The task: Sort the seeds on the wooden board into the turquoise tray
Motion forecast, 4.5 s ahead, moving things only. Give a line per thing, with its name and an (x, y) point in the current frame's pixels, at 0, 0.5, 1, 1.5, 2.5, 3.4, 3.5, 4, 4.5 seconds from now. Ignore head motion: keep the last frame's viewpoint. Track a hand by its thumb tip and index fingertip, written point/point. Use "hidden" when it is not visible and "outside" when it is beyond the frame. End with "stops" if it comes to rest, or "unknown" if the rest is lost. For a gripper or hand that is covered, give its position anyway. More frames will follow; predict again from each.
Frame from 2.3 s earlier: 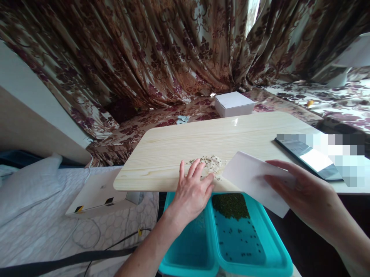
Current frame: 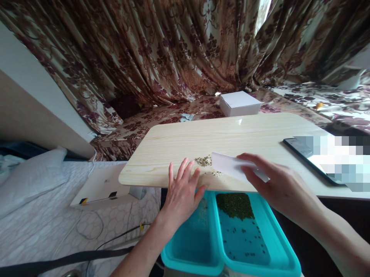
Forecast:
white card: (238, 168) (225, 170) (224, 164) (231, 168) (213, 178) (213, 204) (220, 207) (246, 204) (265, 180)
left hand: (203, 183)/(201, 171) (199, 183)/(197, 173) (190, 180)/(187, 172) (192, 180)/(188, 171) (178, 175)/(180, 168) (170, 175)/(170, 168) (171, 175)/(172, 168) (218, 186)/(220, 172) (210, 187)/(207, 173)
right hand: (245, 167)/(235, 160) (236, 167)/(225, 165) (232, 161)/(224, 160) (239, 164)/(231, 165) (226, 172)/(217, 174) (219, 182)/(211, 188) (226, 183)/(218, 191) (261, 189)/(255, 198) (288, 182)/(275, 176)

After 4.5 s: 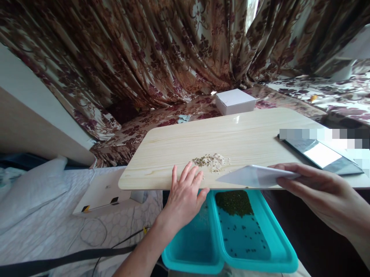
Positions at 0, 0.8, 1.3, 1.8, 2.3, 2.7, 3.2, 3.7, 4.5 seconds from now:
white card: (257, 176) (262, 172) (270, 172) (272, 174) (276, 182) (285, 201) (248, 169) (245, 168) (240, 169)
left hand: (206, 186)/(204, 173) (210, 194)/(207, 178) (203, 210)/(204, 195) (206, 201)/(204, 184) (228, 198)/(230, 182) (201, 213)/(205, 197) (209, 183)/(213, 175) (196, 188)/(199, 177) (193, 189)/(196, 178)
right hand: (276, 177)/(267, 172) (279, 183)/(279, 168) (289, 184)/(288, 168) (292, 184)/(289, 169) (294, 185)/(287, 177) (306, 203)/(294, 197) (261, 173)/(253, 170) (252, 168)/(246, 166) (251, 171)/(242, 171)

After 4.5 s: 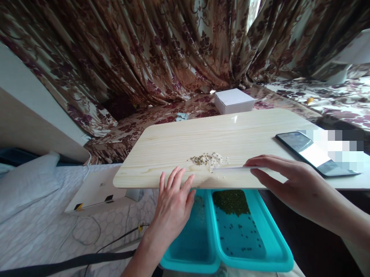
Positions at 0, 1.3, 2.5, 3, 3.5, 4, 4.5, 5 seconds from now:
white card: (239, 168) (248, 173) (238, 165) (235, 163) (228, 163) (263, 179) (251, 177) (213, 184)
left hand: (190, 188)/(194, 176) (217, 202)/(211, 176) (206, 194)/(197, 171) (200, 193)/(192, 170) (197, 193)/(190, 171) (199, 195)/(190, 171) (194, 195)/(186, 172) (190, 194)/(182, 173)
right hand: (250, 170)/(241, 170) (259, 165)/(253, 165) (250, 161)/(244, 162) (245, 157)/(239, 158) (238, 157)/(232, 159) (277, 167)/(270, 170) (264, 184)/(249, 175) (225, 190)/(210, 180)

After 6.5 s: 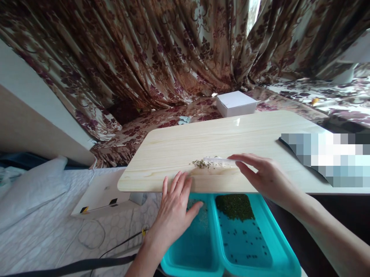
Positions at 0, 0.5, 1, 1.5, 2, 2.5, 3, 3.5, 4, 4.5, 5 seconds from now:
white card: (228, 162) (234, 170) (241, 170) (245, 168) (248, 172) (248, 172) (244, 175) (242, 175) (241, 169) (243, 168) (240, 172)
right hand: (238, 161)/(226, 160) (250, 170)/(237, 170) (259, 170)/(246, 171) (259, 166)/(247, 167) (262, 172)/(252, 172) (260, 171)/(251, 170) (257, 174)/(247, 173) (256, 174)/(246, 174) (251, 168)/(241, 165) (255, 165)/(245, 162) (250, 167)/(240, 166)

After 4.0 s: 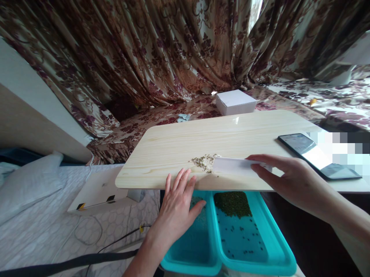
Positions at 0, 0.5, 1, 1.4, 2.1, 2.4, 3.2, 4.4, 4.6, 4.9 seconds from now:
white card: (240, 166) (242, 165) (240, 169) (245, 162) (245, 165) (245, 168) (251, 164) (234, 165) (233, 166) (231, 167)
right hand: (251, 165)/(241, 162) (255, 162)/(245, 159) (250, 164)/(240, 163) (257, 159)/(247, 157) (256, 162)/(247, 160) (256, 164)/(246, 162) (265, 163)/(255, 159) (245, 164)/(236, 163) (243, 164)/(233, 163) (241, 164)/(231, 164)

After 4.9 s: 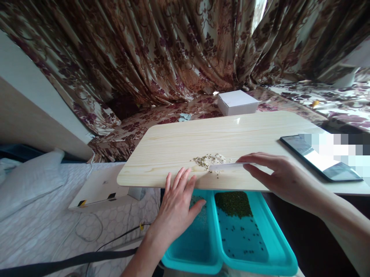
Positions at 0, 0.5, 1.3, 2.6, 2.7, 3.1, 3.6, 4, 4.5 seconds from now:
white card: (234, 167) (233, 169) (262, 178) (231, 172) (218, 176) (207, 181) (203, 188) (220, 196) (242, 163)
left hand: (199, 197)/(198, 178) (199, 197)/(197, 178) (208, 199)/(211, 183) (189, 190)/(189, 174) (186, 190)/(185, 174) (169, 186)/(178, 173) (170, 186)/(177, 173) (174, 186)/(180, 173) (180, 187)/(183, 174)
right hand: (245, 164)/(235, 164) (243, 168)/(232, 169) (280, 177)/(269, 174) (243, 166)/(233, 167) (236, 167)/(227, 168) (223, 170)/(211, 174) (219, 173)/(207, 178) (236, 183)/(223, 189) (251, 157)/(246, 156)

